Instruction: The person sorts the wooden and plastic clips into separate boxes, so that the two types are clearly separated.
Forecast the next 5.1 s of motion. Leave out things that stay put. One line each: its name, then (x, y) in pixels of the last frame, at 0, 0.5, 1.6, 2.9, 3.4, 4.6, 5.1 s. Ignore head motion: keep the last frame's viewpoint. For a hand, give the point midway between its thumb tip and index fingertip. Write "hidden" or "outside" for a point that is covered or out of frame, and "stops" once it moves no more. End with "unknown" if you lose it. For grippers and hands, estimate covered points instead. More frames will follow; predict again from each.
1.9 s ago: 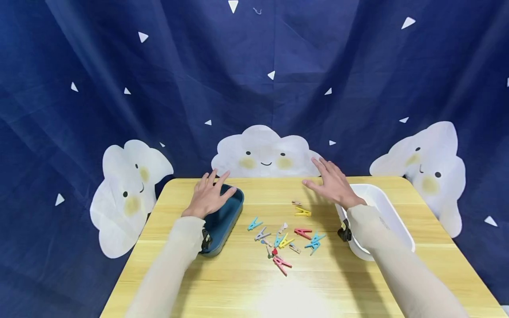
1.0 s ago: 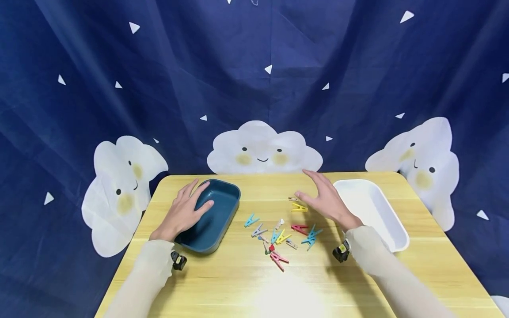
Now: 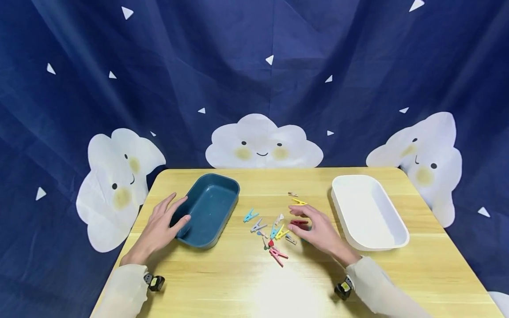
red plastic clothespin: (278, 255) (278, 255) (278, 255) (268, 242) (258, 233) (219, 208) (209, 207)
left hand: (185, 208) (181, 215) (182, 220) stops
right hand: (287, 218) (285, 239) (283, 259) (274, 243) (263, 233) (225, 209) (214, 207)

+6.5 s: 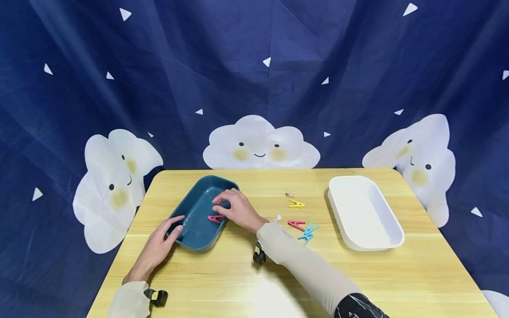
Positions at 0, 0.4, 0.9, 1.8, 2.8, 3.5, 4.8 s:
lavender-gray plastic clothespin: (255, 228) (255, 228) (255, 228) (255, 228) (250, 220) (240, 211) (219, 202)
right hand: (211, 207) (226, 201) (245, 209) (255, 224) (253, 218) (243, 210) (221, 202)

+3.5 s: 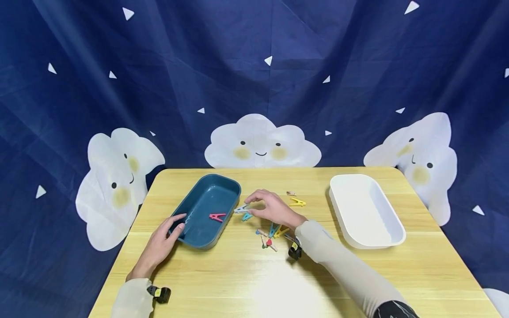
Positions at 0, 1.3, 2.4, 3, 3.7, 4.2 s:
lavender-gray plastic clothespin: (242, 209) (221, 200) (211, 203) (219, 207) stops
right hand: (245, 208) (223, 200) (212, 203) (211, 204) (216, 197) (229, 193)

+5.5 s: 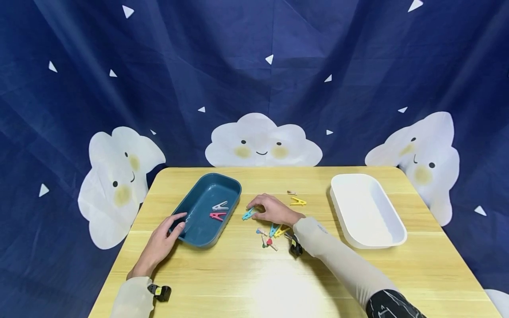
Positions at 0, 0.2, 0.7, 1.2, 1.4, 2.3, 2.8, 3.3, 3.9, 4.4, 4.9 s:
light blue plastic clothespin: (249, 214) (249, 214) (248, 211) (241, 204) (235, 205) (207, 216) (207, 219) (210, 220) (215, 221) stops
right hand: (247, 214) (248, 214) (248, 212) (242, 204) (236, 205) (207, 219) (202, 223) (203, 221) (228, 216) (251, 215) (269, 217)

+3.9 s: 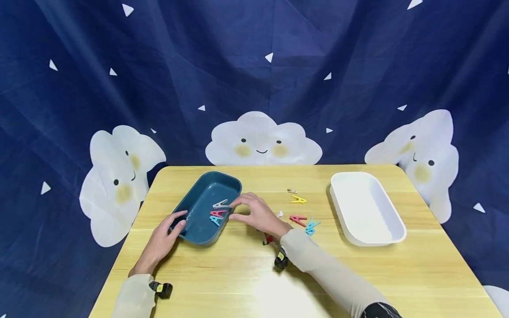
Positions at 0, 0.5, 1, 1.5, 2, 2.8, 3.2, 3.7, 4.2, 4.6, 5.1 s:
yellow plastic clothespin: (280, 229) (280, 229) (280, 229) (280, 229) (281, 229) (280, 228) (278, 224) (262, 213) (236, 205) (216, 206) (204, 209)
right hand: (228, 214) (251, 213) (269, 215) (283, 222) (286, 227) (285, 228) (284, 225) (267, 215) (241, 207) (221, 206) (207, 209)

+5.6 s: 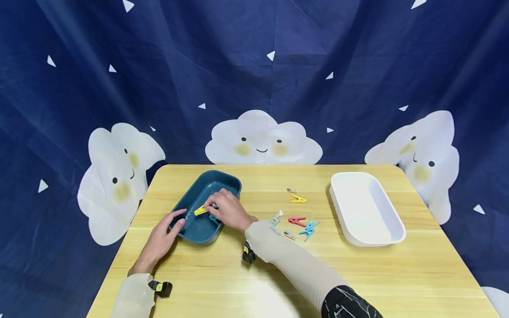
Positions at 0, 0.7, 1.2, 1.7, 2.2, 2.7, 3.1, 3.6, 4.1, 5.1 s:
yellow plastic clothespin: (201, 210) (212, 214) stops
light blue plastic clothespin: (271, 226) (271, 226) (271, 226) (271, 226) (271, 226) (271, 226) (271, 225) (270, 226) (268, 221) (238, 207)
right hand: (202, 208) (209, 204) (234, 203) (254, 205) (270, 212) (272, 217) (269, 221) (270, 224) (269, 220) (239, 206)

